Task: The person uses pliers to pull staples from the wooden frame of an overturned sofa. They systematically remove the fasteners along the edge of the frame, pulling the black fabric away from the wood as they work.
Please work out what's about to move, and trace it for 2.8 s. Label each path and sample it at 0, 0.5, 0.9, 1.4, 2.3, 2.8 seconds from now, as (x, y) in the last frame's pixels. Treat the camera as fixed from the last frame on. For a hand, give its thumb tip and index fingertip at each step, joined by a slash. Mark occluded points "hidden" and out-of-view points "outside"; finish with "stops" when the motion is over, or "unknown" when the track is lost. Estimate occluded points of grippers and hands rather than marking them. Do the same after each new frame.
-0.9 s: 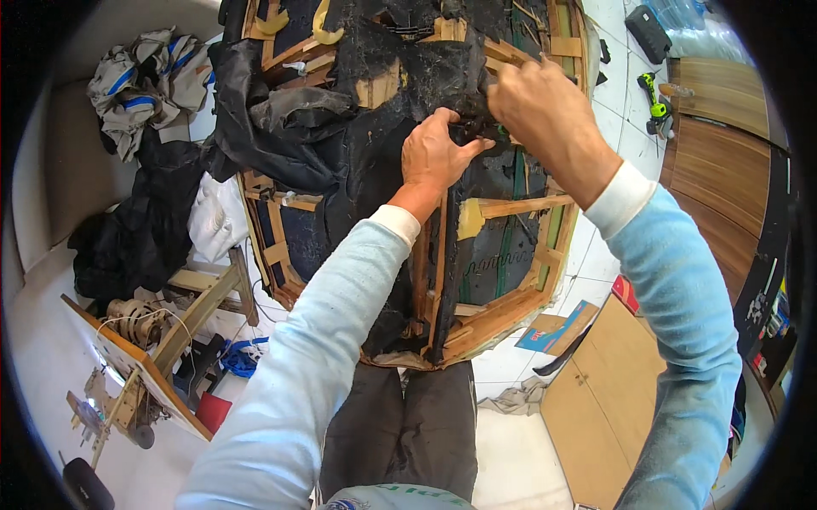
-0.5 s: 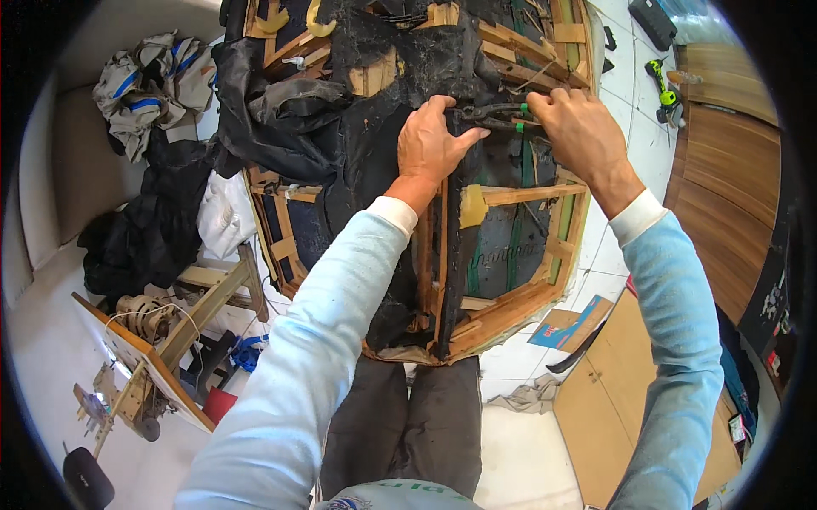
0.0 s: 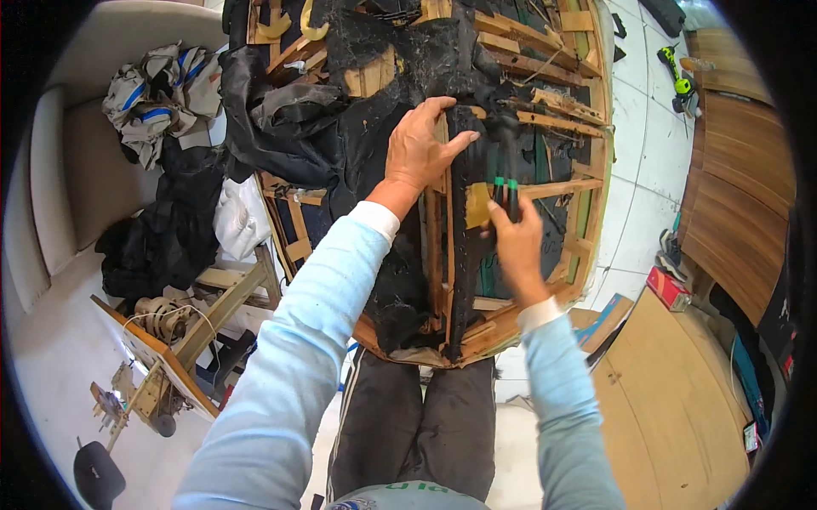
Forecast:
pliers with green and black handles: (506, 172) (518, 227) (517, 144) (489, 111) (496, 103) (511, 162)
left hand: (470, 133)/(446, 99) (461, 110)/(444, 102) (473, 136)/(446, 100) (473, 127)/(450, 100) (474, 123)/(454, 101) (466, 119)/(450, 99)
right hand: (495, 203)/(501, 202) (525, 259)/(537, 223) (550, 180)/(528, 133) (510, 111)/(523, 95) (528, 85)/(538, 80) (511, 192)/(517, 193)

